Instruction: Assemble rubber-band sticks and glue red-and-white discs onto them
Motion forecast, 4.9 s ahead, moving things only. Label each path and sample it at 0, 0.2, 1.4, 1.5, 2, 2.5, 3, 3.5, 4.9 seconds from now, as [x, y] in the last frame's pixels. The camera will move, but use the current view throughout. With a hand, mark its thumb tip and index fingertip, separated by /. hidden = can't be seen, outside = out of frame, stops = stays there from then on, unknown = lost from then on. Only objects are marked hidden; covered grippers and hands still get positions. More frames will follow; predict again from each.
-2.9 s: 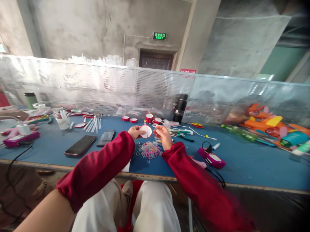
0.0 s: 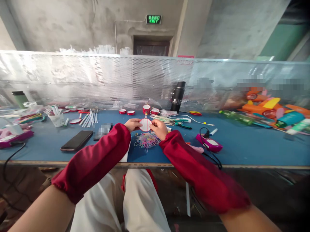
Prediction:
left hand: [144, 125]/[144, 123] [143, 127]/[144, 124] [144, 120]/[145, 122] [144, 120]/[145, 122] [143, 119]/[145, 122] [142, 120]/[145, 122] [142, 118]/[144, 122] [144, 122]/[143, 122] [143, 125]/[141, 123]

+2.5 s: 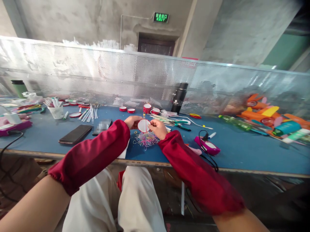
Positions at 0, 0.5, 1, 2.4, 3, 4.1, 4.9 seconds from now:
left hand: [143, 118]/[145, 121] [143, 117]/[145, 120] [145, 121]/[143, 121] [144, 124]/[142, 122] [143, 123]/[141, 120] [144, 123]/[141, 120] [145, 126]/[143, 123]
right hand: [148, 126]/[149, 126] [148, 126]/[150, 126] [148, 126]/[149, 126] [145, 127]/[147, 127] [146, 126]/[147, 123] [145, 128]/[145, 121] [147, 127]/[148, 127]

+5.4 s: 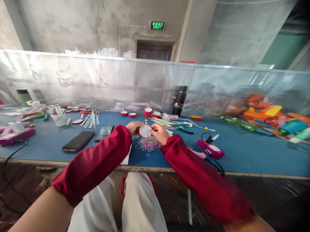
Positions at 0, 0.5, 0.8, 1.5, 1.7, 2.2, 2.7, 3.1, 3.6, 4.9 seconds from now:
red-and-white disc with beaded stem: [145, 131] [145, 132] [146, 131] [145, 131] [145, 132] [140, 126] [141, 131] stops
left hand: [144, 126]/[145, 126] [145, 126]/[145, 126] [146, 126]/[145, 126] [144, 126]/[146, 126] [144, 126]/[145, 126] [137, 122]/[138, 123] [140, 127]/[140, 126] unknown
right hand: [149, 131]/[151, 130] [150, 131]/[151, 130] [150, 131]/[150, 129] [150, 129]/[150, 128] [149, 129]/[150, 128] [154, 125]/[154, 124] [154, 125]/[154, 124] [154, 125]/[154, 125] [154, 125]/[154, 125] [172, 108]/[172, 108]

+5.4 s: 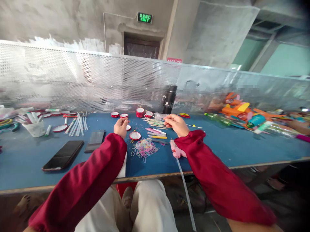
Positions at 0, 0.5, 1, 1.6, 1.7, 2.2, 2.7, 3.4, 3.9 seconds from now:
right hand: [164, 119]/[165, 120] [162, 122]/[164, 123] [149, 129]/[151, 129] [152, 140]/[147, 139] [151, 144]/[145, 139] [145, 156]/[141, 143] [155, 143]/[150, 139] [146, 157]/[139, 148] [151, 145]/[147, 144]

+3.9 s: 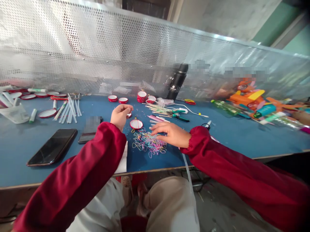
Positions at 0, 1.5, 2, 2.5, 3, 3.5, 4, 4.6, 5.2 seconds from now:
right hand: [155, 137]/[150, 136] [152, 133]/[150, 137] [149, 133]/[149, 134] [150, 134]/[151, 136] [152, 131]/[152, 131] [152, 154]/[161, 155] [163, 133]/[163, 135] [163, 107]/[164, 110] [161, 110]/[161, 112]

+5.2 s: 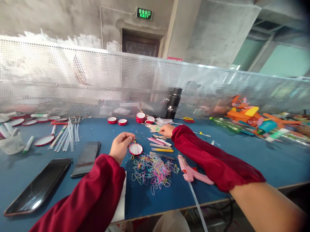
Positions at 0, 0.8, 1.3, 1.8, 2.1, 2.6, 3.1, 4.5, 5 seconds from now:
thin wooden stick: hidden hidden hidden [156, 140] [167, 146] [159, 153] [176, 177] [170, 174] [140, 132]
left hand: [135, 136]/[134, 137] [131, 135]/[132, 135] [131, 134]/[131, 134] [143, 143]/[143, 147] [147, 155]/[146, 153] [134, 140]/[141, 143] [139, 171]/[147, 169] [150, 172]/[150, 172] [139, 141]/[136, 143]

